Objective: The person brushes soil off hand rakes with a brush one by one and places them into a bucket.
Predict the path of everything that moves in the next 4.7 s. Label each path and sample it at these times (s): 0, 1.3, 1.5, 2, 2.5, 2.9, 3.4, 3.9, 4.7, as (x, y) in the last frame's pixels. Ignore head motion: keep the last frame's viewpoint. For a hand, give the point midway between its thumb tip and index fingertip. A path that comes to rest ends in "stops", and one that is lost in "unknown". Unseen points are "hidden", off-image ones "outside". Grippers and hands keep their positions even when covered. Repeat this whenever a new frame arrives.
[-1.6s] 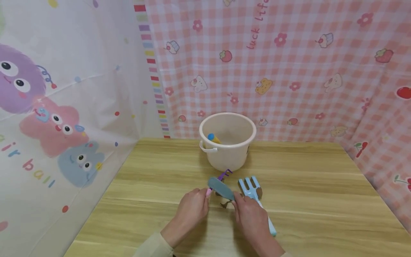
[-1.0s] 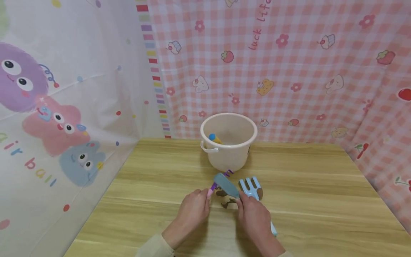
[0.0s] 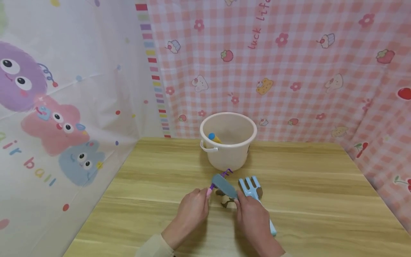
purple hand rake with pink handle: (211, 188) (215, 191) (215, 191) (217, 193) (215, 193) (216, 194) (215, 193) (214, 191) (213, 189)
gray-blue brush: (233, 195) (236, 191) (237, 190) (238, 187) (238, 190) (239, 189) (244, 185) (231, 196) (234, 194)
right hand: (234, 193) (236, 189) (236, 188) (238, 185) (238, 189) (239, 188) (241, 184) (232, 196) (233, 193)

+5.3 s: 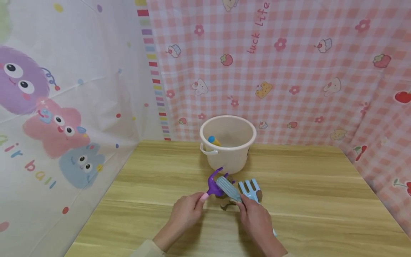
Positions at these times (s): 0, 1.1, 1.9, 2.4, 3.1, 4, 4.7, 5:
purple hand rake with pink handle: (209, 193) (205, 192) (196, 165) (195, 138) (203, 122) (217, 128) (215, 131) (214, 132)
gray-blue brush: (236, 197) (242, 194) (250, 196) (248, 196) (249, 197) (252, 198) (253, 197) (256, 196)
left hand: (205, 193) (200, 192) (190, 168) (189, 141) (198, 127) (209, 133) (213, 134) (209, 138)
right hand: (237, 195) (242, 193) (249, 194) (249, 195) (249, 196) (252, 197) (254, 196) (256, 195)

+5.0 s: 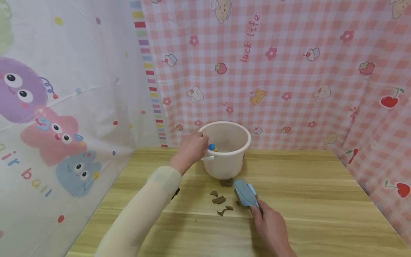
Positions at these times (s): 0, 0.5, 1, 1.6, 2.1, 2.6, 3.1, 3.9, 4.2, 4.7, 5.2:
light blue hand rake: (253, 192) (253, 192) (253, 192) (248, 202) (246, 201) (240, 216) (230, 218) (212, 196) (210, 195) (208, 197) (207, 198)
gray-blue brush: (252, 201) (260, 195) (264, 195) (269, 193) (269, 192) (269, 193) (267, 195) (257, 197) (246, 200) (241, 203) (241, 202)
left hand: (205, 143) (195, 164) (221, 196) (254, 214) (256, 218) (237, 226) (227, 220) (213, 198) stops
right hand: (252, 200) (259, 196) (263, 194) (267, 194) (268, 194) (267, 195) (266, 196) (256, 198) (246, 201) (241, 204) (241, 203)

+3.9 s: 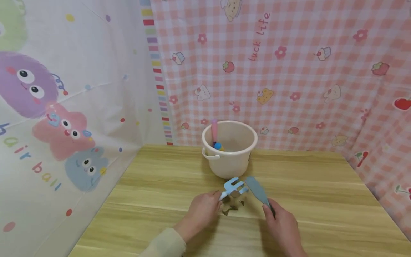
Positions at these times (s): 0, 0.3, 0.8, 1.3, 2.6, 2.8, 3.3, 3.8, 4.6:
gray-blue brush: (263, 198) (251, 200) (246, 204) (246, 202) (253, 199) (243, 204) (247, 202) (248, 201) (242, 203)
right hand: (262, 199) (251, 202) (247, 205) (246, 203) (252, 200) (245, 203) (248, 203) (249, 202) (244, 204)

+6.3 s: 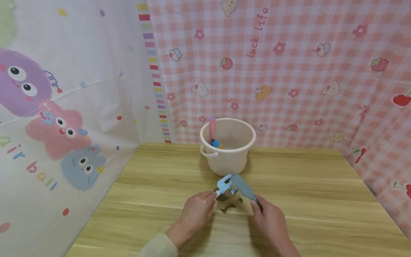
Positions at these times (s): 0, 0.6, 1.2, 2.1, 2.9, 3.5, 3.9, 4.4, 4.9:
gray-blue brush: (250, 194) (253, 195) (247, 196) (246, 197) (242, 198) (244, 198) (253, 197) (244, 201) (247, 200)

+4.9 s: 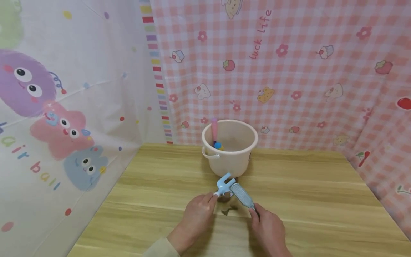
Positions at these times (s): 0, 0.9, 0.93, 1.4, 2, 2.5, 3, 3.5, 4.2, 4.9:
gray-blue brush: (249, 203) (242, 203) (242, 203) (244, 199) (245, 198) (247, 196) (249, 194) (244, 197) (250, 194) (255, 193)
right hand: (248, 203) (241, 202) (242, 202) (245, 200) (244, 201) (247, 196) (249, 194) (244, 199) (250, 195) (253, 194)

